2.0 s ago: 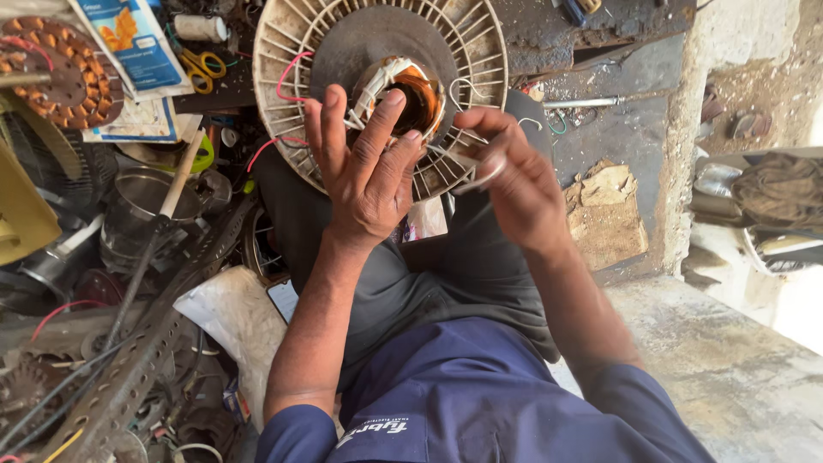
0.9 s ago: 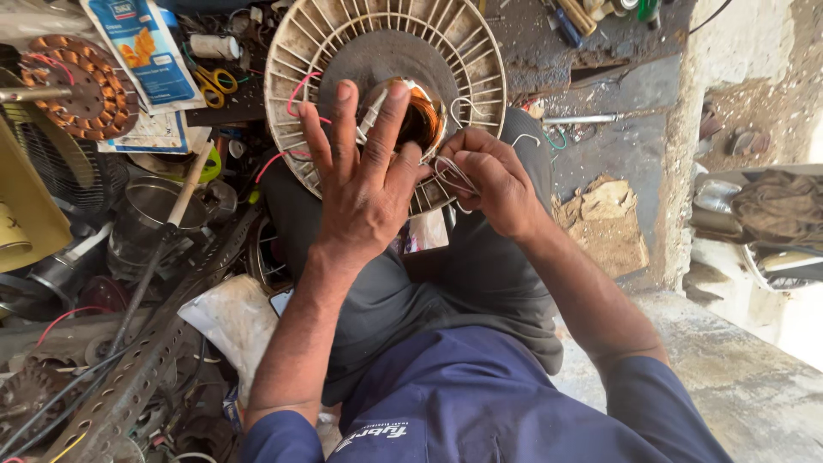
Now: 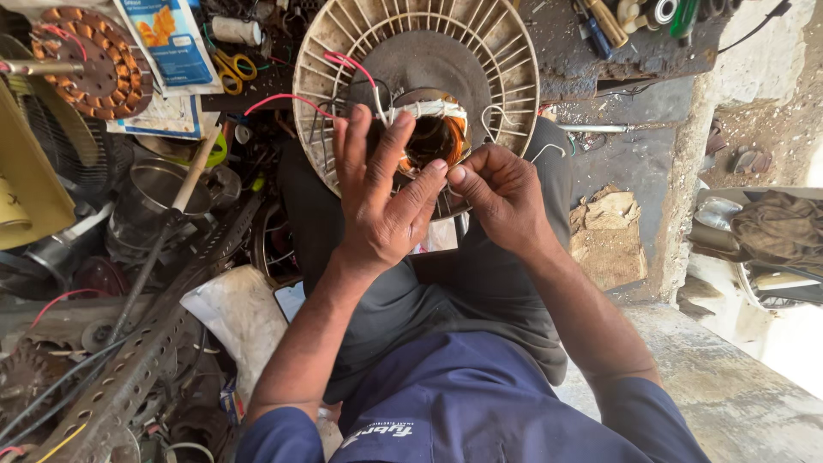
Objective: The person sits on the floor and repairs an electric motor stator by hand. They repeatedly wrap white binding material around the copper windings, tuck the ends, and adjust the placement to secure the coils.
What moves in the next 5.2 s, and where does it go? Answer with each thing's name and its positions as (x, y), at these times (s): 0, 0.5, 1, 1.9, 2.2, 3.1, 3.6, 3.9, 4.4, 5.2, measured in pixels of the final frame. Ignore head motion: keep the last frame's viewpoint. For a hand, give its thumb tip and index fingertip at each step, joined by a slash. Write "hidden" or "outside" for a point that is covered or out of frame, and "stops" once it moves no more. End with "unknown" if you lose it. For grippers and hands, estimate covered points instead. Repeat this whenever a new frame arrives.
white binding thread with wire needle: (450, 174) (437, 196) (432, 282) (426, 240) (403, 223) (381, 199) (302, 179) (302, 182) (320, 188) (336, 195)
left hand: (441, 183)/(447, 165) (450, 229)/(455, 204) (458, 411)/(473, 401) (407, 242)/(394, 240) (392, 222)/(379, 227) (353, 181)/(350, 164) (368, 162)/(365, 143) (371, 171)/(369, 150) (375, 182)/(370, 161) (434, 216)/(418, 211)
right hand: (456, 174)/(459, 179) (458, 226)/(462, 219) (451, 266)/(425, 243) (408, 261)/(410, 217) (414, 232)/(416, 217) (425, 202)/(422, 198) (413, 218)/(412, 209) (411, 221)/(410, 211) (410, 219)/(410, 210) (409, 275)/(405, 256)

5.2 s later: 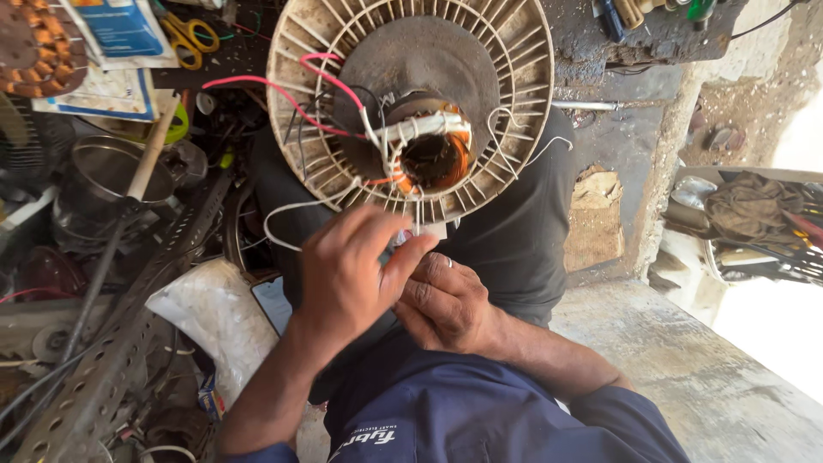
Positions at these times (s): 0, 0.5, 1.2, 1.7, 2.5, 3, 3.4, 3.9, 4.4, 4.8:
white binding thread with wire needle: (309, 206) (302, 223) (476, 202) (452, 164) (473, 163) (508, 185) (507, 212) (513, 214) (490, 207) (480, 182)
left hand: (424, 234)/(406, 228) (431, 245)/(418, 248) (457, 287)/(442, 284) (415, 222)/(410, 222) (416, 187)/(429, 191) (407, 181)/(426, 195) (434, 193)/(431, 191) (445, 192)/(423, 183) (444, 186)/(424, 182) (440, 180)/(428, 176)
right hand: (393, 294)/(391, 278) (437, 211)/(454, 202) (504, 242)/(537, 202) (451, 204)/(467, 189) (477, 181)/(514, 163) (603, 233)/(606, 229) (502, 227)/(539, 194) (554, 198)/(536, 198) (487, 175)/(486, 176) (462, 200)/(487, 159)

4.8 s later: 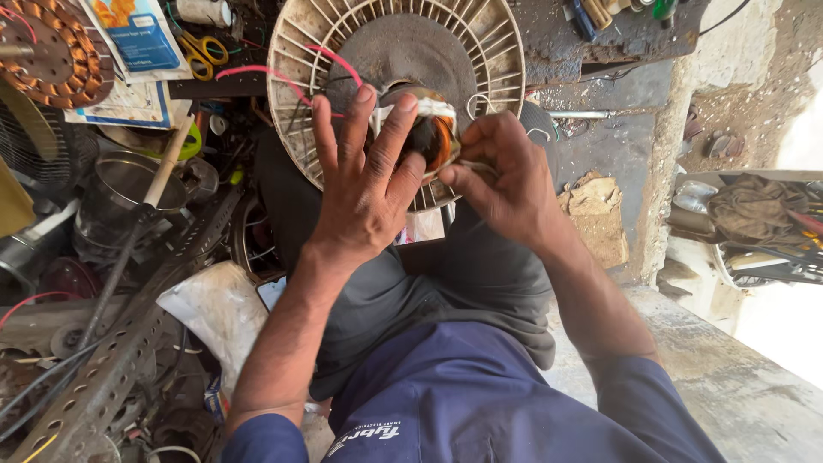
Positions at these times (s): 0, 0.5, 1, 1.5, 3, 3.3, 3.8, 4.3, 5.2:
white binding thread with wire needle: (460, 161) (435, 177) (442, 171) (438, 168) (324, 264) (412, 254) (416, 229) (390, 220) (396, 207)
left hand: (424, 162)/(412, 159) (428, 197)/(416, 162) (433, 182)/(427, 152) (419, 171)/(420, 160) (267, 252)/(266, 253) (421, 258)/(430, 239) (419, 257)/(420, 230) (367, 199)/(354, 188) (378, 191)/(373, 169)
right hand: (444, 177)/(466, 139) (449, 166)/(459, 161) (448, 159)/(461, 160) (443, 139)/(466, 151) (440, 230)/(424, 225) (430, 245)/(421, 244) (417, 245)/(418, 232) (431, 234)/(424, 240) (420, 245)/(413, 248)

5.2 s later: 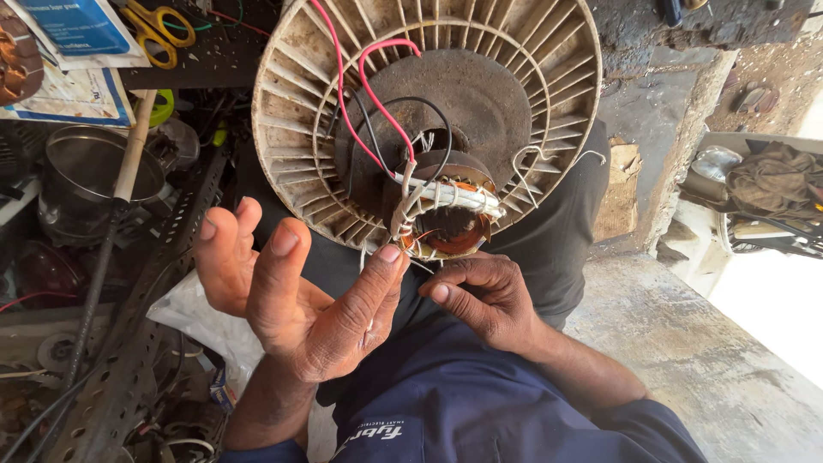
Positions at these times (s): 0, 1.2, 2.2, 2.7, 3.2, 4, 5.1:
copper-wound motor stator: (446, 212) (460, 202) (450, 190) (450, 190) (450, 190) (449, 186) (439, 192)
white binding thread with wire needle: (414, 262) (441, 267) (442, 283) (472, 252) (475, 275) (440, 215) (562, 306)
left hand: (400, 272)/(394, 248) (435, 231)/(418, 234) (443, 322)/(430, 325) (437, 322)/(423, 323) (461, 367)/(457, 366) (439, 235)/(451, 234) (438, 240)/(438, 230)
right hand: (437, 292)/(428, 292) (435, 323)/(420, 310) (468, 265)/(466, 274) (563, 305)/(570, 299) (463, 271)/(457, 266) (505, 223)/(525, 209) (459, 246)/(476, 220)

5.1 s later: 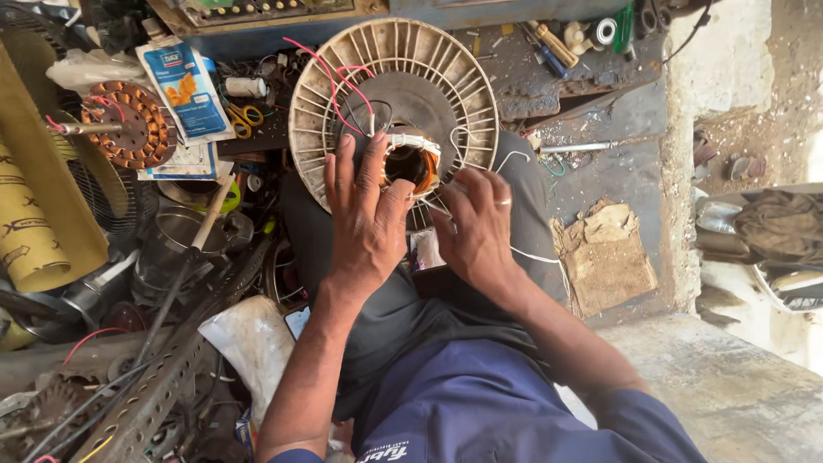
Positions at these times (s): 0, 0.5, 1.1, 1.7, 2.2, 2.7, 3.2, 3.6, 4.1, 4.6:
white binding thread with wire needle: (530, 255) (437, 217) (451, 180) (461, 165) (461, 159) (529, 236) stops
left hand: (410, 193)/(408, 183) (421, 202)/(424, 187) (417, 199)/(423, 183) (432, 200)/(419, 179) (421, 199)/(395, 172) (398, 160)/(374, 125) (394, 170)/(366, 115) (400, 152)/(404, 117) (391, 204)/(376, 150) (391, 201)/(376, 188)
right hand: (434, 212)/(441, 184) (473, 205)/(467, 226) (448, 190)/(444, 182) (439, 170)/(447, 166) (439, 177)/(447, 169) (426, 166)/(434, 132) (415, 167)/(432, 138) (411, 176)/(433, 138) (410, 171)/(428, 143) (404, 142)/(430, 138)

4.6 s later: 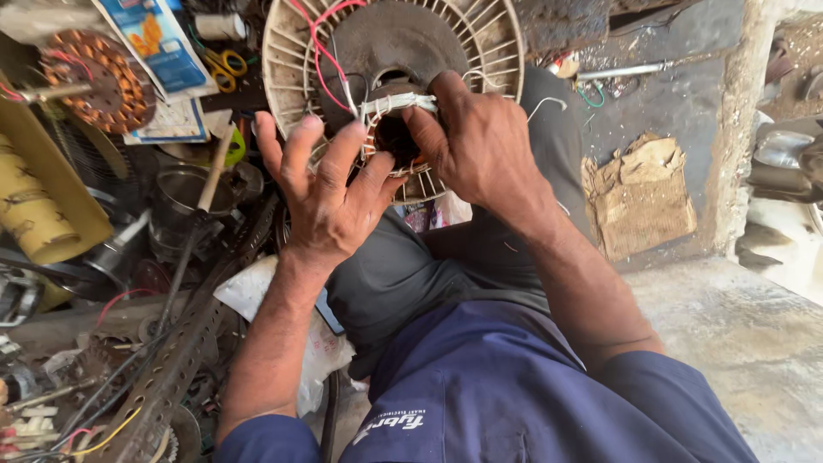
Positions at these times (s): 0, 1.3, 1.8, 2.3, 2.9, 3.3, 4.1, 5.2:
white binding thread with wire needle: (561, 210) (561, 210) (459, 238) (325, 253) (432, 215) (381, 217) (342, 205) (346, 206)
left hand: (397, 177)/(380, 163) (344, 196)/(296, 169) (459, 284)/(470, 282) (209, 292)/(207, 280) (424, 220)/(435, 202) (359, 214)/(374, 190) (386, 158)/(368, 146) (388, 171)/(370, 162)
right hand: (409, 111)/(440, 103) (459, 127)/(450, 102) (473, 176)/(464, 168) (457, 181)/(457, 179) (451, 203)/(440, 199) (430, 211)/(430, 199) (438, 201)/(435, 201) (439, 206)/(433, 204)

